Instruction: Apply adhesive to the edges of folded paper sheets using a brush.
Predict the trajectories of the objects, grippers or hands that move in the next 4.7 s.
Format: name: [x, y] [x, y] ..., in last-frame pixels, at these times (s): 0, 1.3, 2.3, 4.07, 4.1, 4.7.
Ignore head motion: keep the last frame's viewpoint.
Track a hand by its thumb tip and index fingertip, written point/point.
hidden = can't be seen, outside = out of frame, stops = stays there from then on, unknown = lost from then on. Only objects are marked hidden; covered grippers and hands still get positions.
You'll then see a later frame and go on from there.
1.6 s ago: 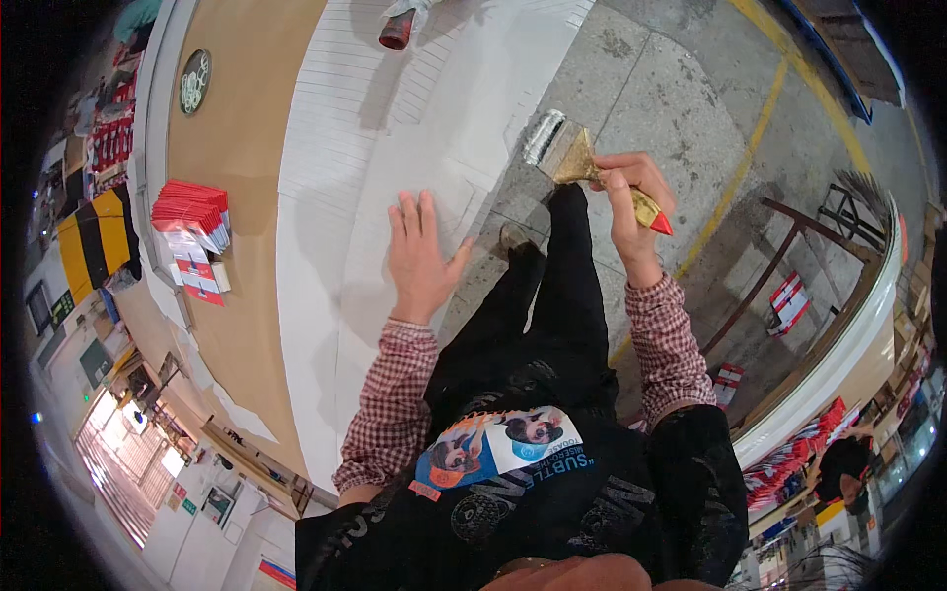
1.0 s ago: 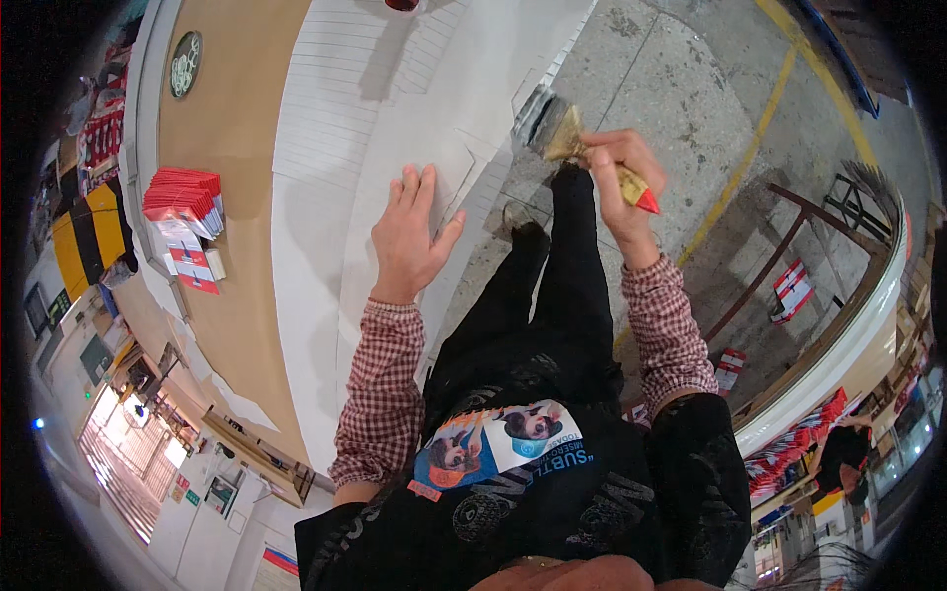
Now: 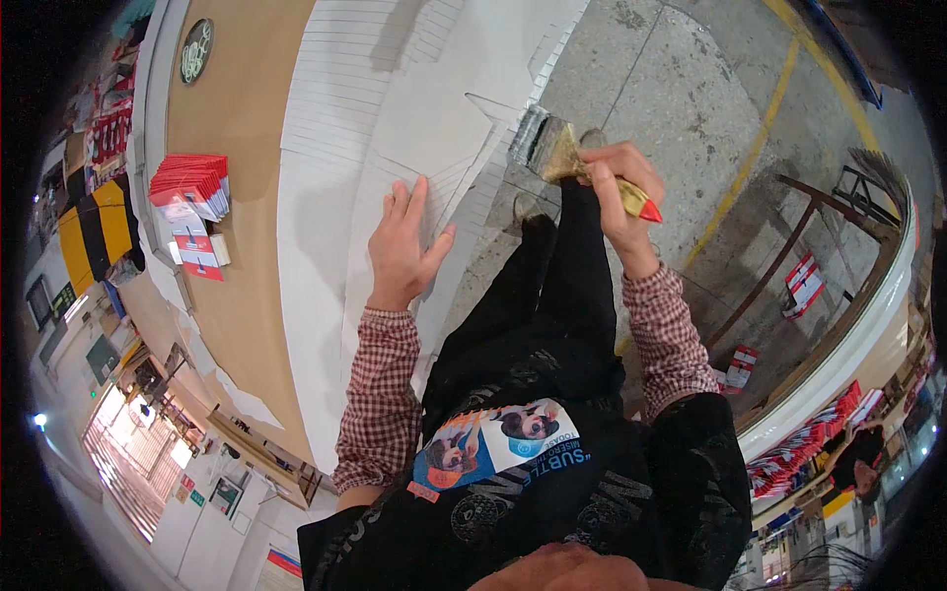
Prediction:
glue brush with red-tipped yellow handle: [580, 163] [556, 212] [526, 237] [510, 320] [509, 320] [490, 321]
left hand: [450, 230]/[419, 178] [437, 266]/[404, 222] [424, 293]/[395, 249] [434, 319]/[392, 296] [433, 323]/[389, 301] [408, 338]/[381, 301]
right hand: [597, 164]/[596, 175] [568, 217]/[568, 224] [540, 243]/[541, 249] [518, 327]/[518, 329] [519, 327]/[519, 330] [498, 326]/[500, 327]

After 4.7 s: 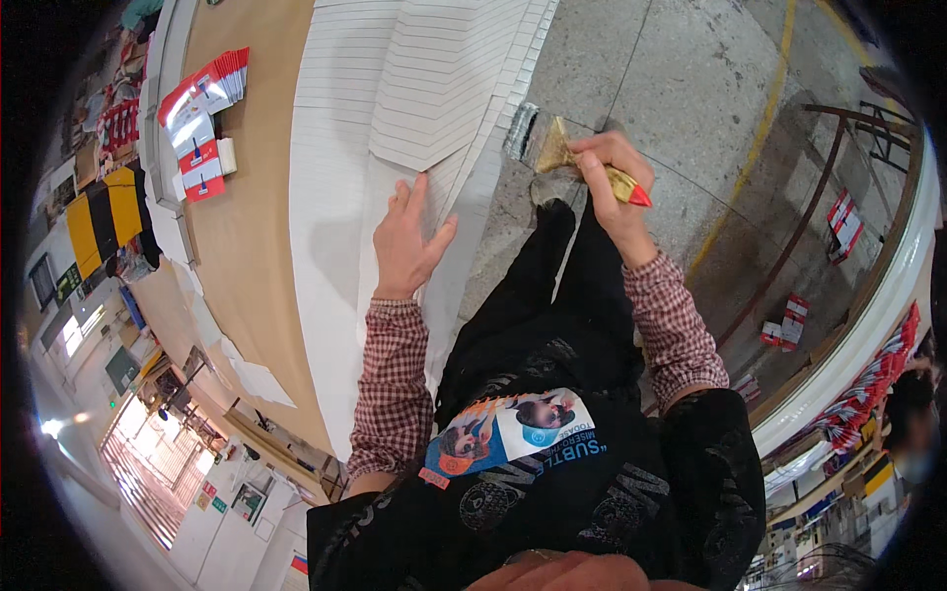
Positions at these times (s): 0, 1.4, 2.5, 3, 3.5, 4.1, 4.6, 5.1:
glue brush with red-tipped yellow handle: [573, 154] [550, 194] [527, 220] [529, 264] [528, 267] [510, 269] [519, 301] [504, 306]
left hand: [454, 222]/[420, 175] [445, 251]/[409, 208] [437, 282]/[404, 239] [449, 277]/[411, 236] [439, 301]/[399, 267] [434, 303]/[403, 266] [447, 311]/[399, 285] [431, 324]/[399, 285]
right hand: [584, 156]/[585, 164] [565, 198]/[564, 206] [538, 223]/[538, 230] [540, 266]/[537, 270] [538, 270]/[540, 276] [519, 272]/[520, 276] [527, 304]/[529, 308] [512, 310]/[514, 312]

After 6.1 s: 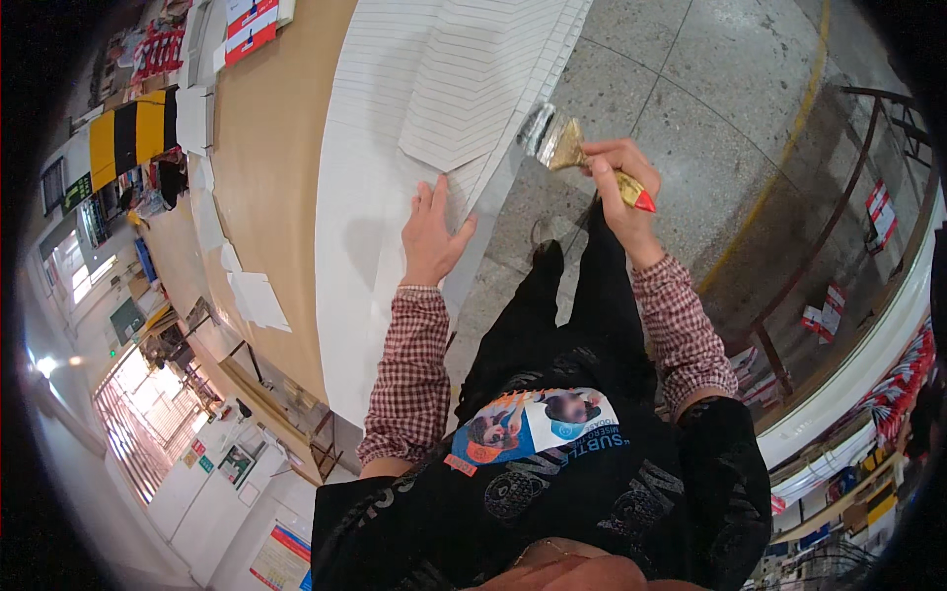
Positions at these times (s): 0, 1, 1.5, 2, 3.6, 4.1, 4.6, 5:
glue brush with red-tipped yellow handle: [584, 155] [580, 209] [555, 205] [560, 230] [537, 258] [525, 261] [542, 288] [579, 273]
left hand: [473, 220]/[437, 176] [485, 239]/[435, 203] [462, 245]/[432, 203] [486, 242]/[440, 207] [454, 284]/[419, 246] [448, 288]/[419, 247] [466, 291]/[416, 265] [455, 294]/[407, 266]
right hand: [593, 160]/[594, 168] [591, 212]/[590, 221] [562, 205]/[564, 212] [571, 234]/[568, 243] [541, 262]/[542, 268] [529, 264]/[531, 268] [562, 292]/[558, 282] [603, 285]/[595, 281]

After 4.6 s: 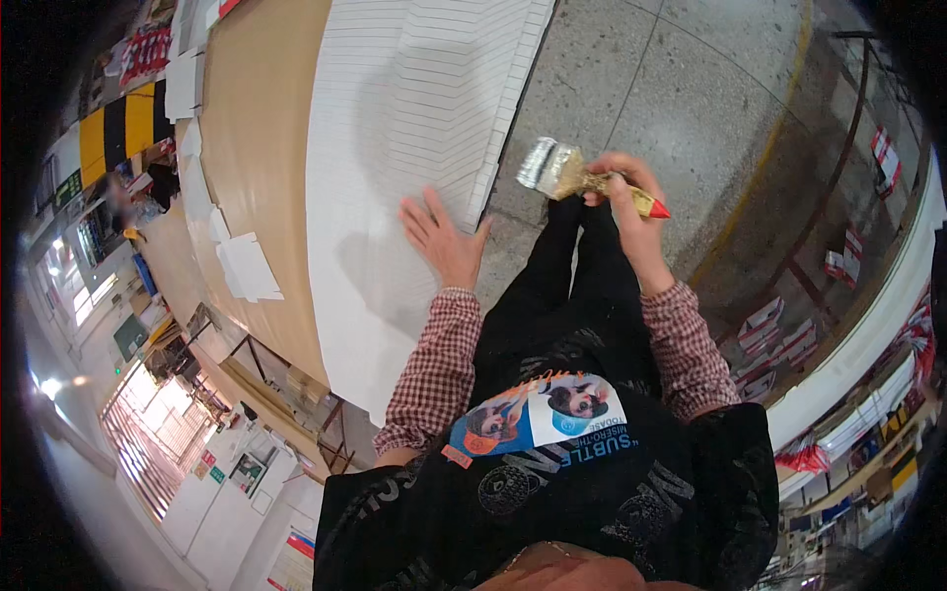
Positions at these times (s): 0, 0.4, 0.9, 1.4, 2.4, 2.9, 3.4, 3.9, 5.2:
glue brush with red-tipped yellow handle: [589, 177] [626, 166] [574, 177] [555, 164] [555, 197] [536, 208] [542, 244] [525, 242] [510, 280]
left hand: [488, 219]/[429, 188] [475, 224]/[419, 192] [462, 220]/[418, 182] [462, 224]/[424, 184] [461, 249]/[421, 212] [464, 248]/[424, 210] [464, 268]/[419, 237] [447, 277]/[417, 237] [440, 301]/[412, 266]
right hand: [614, 177]/[606, 170] [655, 176]/[644, 175] [590, 174]/[587, 174] [571, 163]/[569, 164] [567, 200]/[568, 203] [547, 213]/[548, 216] [553, 249]/[553, 250] [533, 242]/[535, 243] [517, 282]/[520, 284]

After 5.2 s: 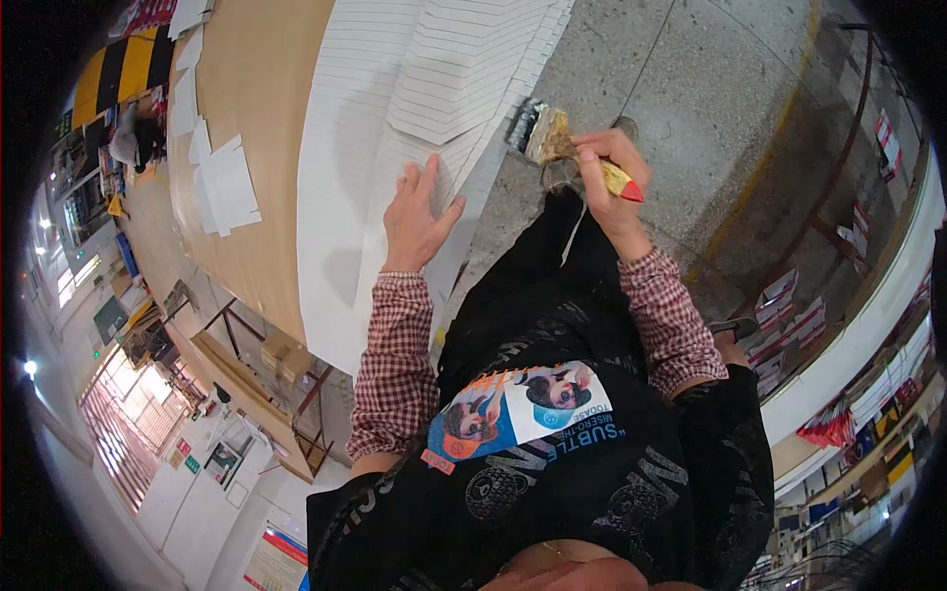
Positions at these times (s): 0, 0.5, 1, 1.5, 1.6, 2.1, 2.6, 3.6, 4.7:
glue brush with red-tipped yellow handle: [573, 146] [605, 169] [799, 122] hidden hidden hidden hidden hidden hidden
left hand: [463, 201]/[431, 155] [475, 207]/[434, 164] [482, 186]/[432, 145] outside outside outside outside outside outside
right hand: [582, 148]/[585, 153] [624, 171]/[620, 174] [827, 147]/[813, 138] unknown

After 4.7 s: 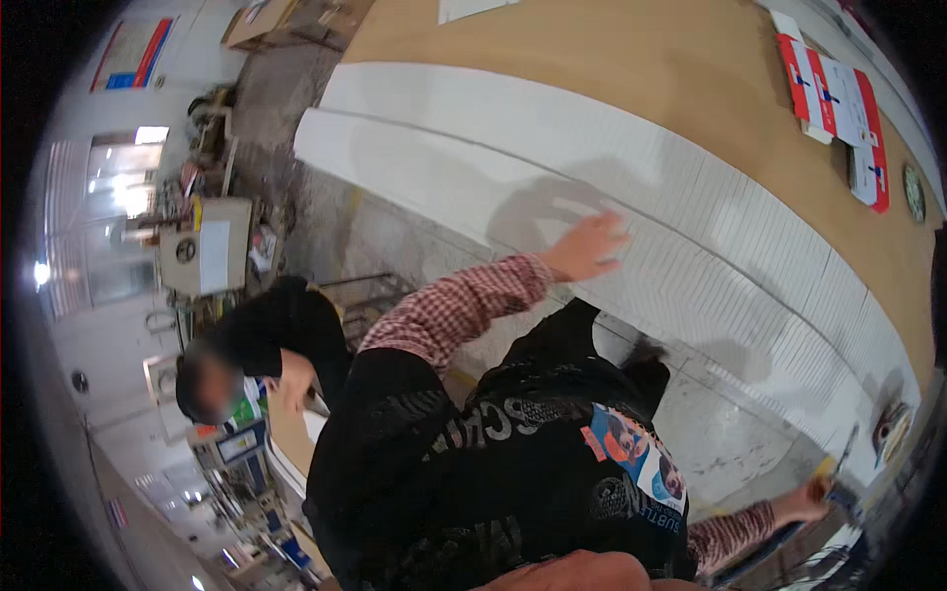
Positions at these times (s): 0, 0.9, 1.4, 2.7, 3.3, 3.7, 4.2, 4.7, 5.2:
glue brush with red-tipped yellow handle: [832, 479] [559, 350] [461, 304] [459, 270] [454, 279] [451, 275] [445, 265] [430, 266] [440, 259]
left hand: [611, 268]/[623, 237] [457, 223]/[481, 187] [462, 215]/[491, 187] [454, 203]/[487, 183] [456, 212]/[482, 181] [429, 194]/[457, 166] [426, 191]/[458, 167] [435, 203]/[453, 169] [407, 183]/[437, 161]
right hand: [818, 501]/[827, 488] [565, 394]/[560, 381] [463, 331]/[463, 319] [468, 284]/[464, 279] [457, 293]/[454, 286] [452, 285]/[450, 280] [448, 275]/[447, 271] [432, 276]/[429, 272] [437, 268]/[435, 264]

